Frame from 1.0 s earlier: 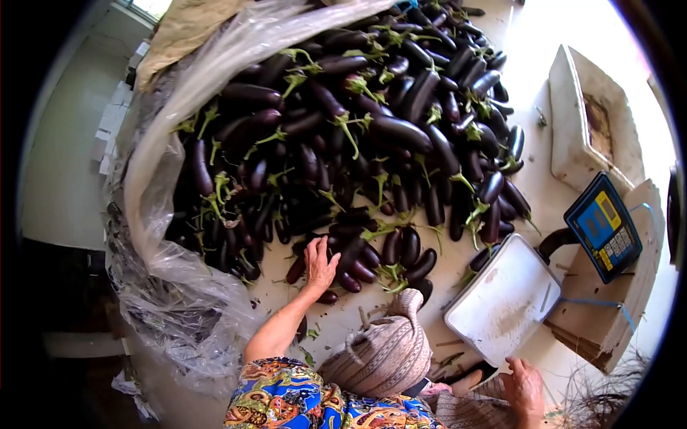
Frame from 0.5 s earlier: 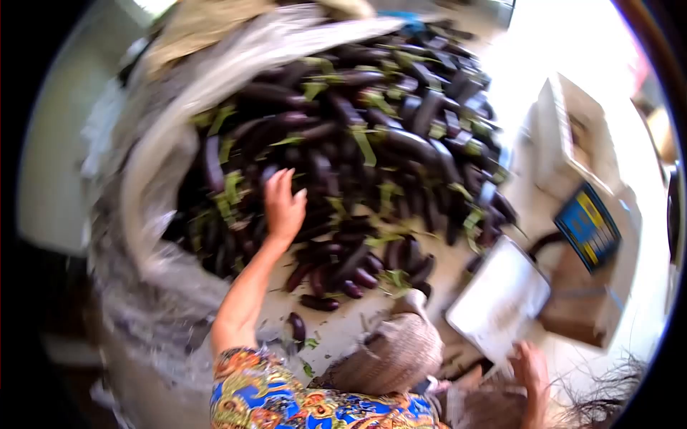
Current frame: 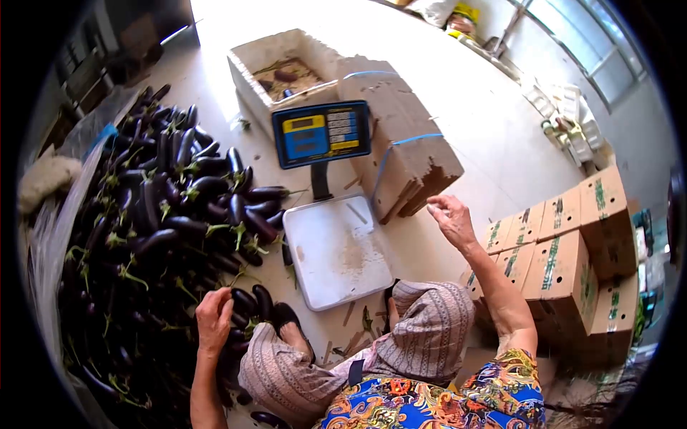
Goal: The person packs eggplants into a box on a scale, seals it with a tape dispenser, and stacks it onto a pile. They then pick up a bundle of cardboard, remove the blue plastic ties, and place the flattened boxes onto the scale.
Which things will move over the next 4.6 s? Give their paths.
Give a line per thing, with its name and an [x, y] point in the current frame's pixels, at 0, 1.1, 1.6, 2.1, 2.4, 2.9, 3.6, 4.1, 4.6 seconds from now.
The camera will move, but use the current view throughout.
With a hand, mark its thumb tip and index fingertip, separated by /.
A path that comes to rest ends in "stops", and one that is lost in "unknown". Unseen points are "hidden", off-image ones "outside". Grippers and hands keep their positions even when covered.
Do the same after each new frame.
blue plastic strap: [401, 142] [417, 140] [429, 143] [433, 143] [446, 138] [439, 203] [424, 236] [412, 290] [469, 245]
bundle of flattened cardboard boxes: [397, 134] [397, 134] [397, 134] [388, 125] [386, 123] [390, 133] [396, 135] stops
left hand: [229, 301]/[228, 292] [409, 139]/[405, 136] [421, 157]/[418, 154] [435, 150]/[433, 141] [460, 143]/[454, 133] [427, 220]/[434, 211] [441, 271]/[451, 264] [427, 176]/[440, 171] [414, 190]/[433, 176]
right hand: [431, 207]/[431, 201] [404, 171]/[423, 145] [409, 170]/[430, 147] [440, 183]/[463, 162] [438, 184]/[457, 166] [439, 220]/[453, 197] [423, 251]/[418, 244] [432, 364]/[431, 362] [467, 298]/[465, 295]

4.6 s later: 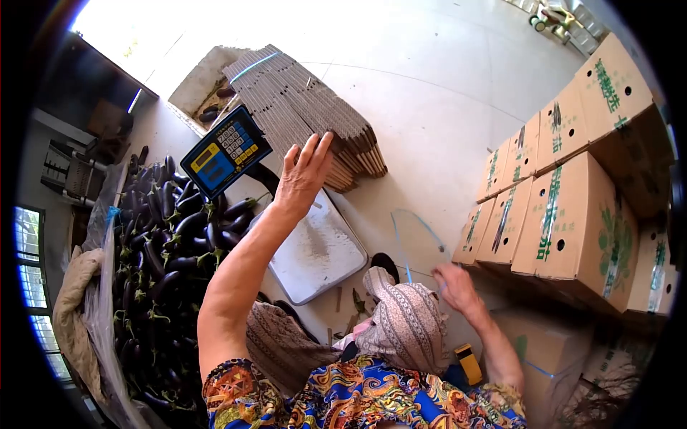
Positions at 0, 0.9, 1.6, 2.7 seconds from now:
blue plastic strap: [410, 214] [268, 294] [228, 297] [123, 219]
left hand: [315, 173]/[328, 148] [271, 271]/[276, 269] [253, 304]/[256, 309] [313, 160]/[302, 134]
right hand: [437, 276]/[436, 271] [396, 207]/[399, 218] [385, 251]/[381, 246] [335, 145]/[349, 126]

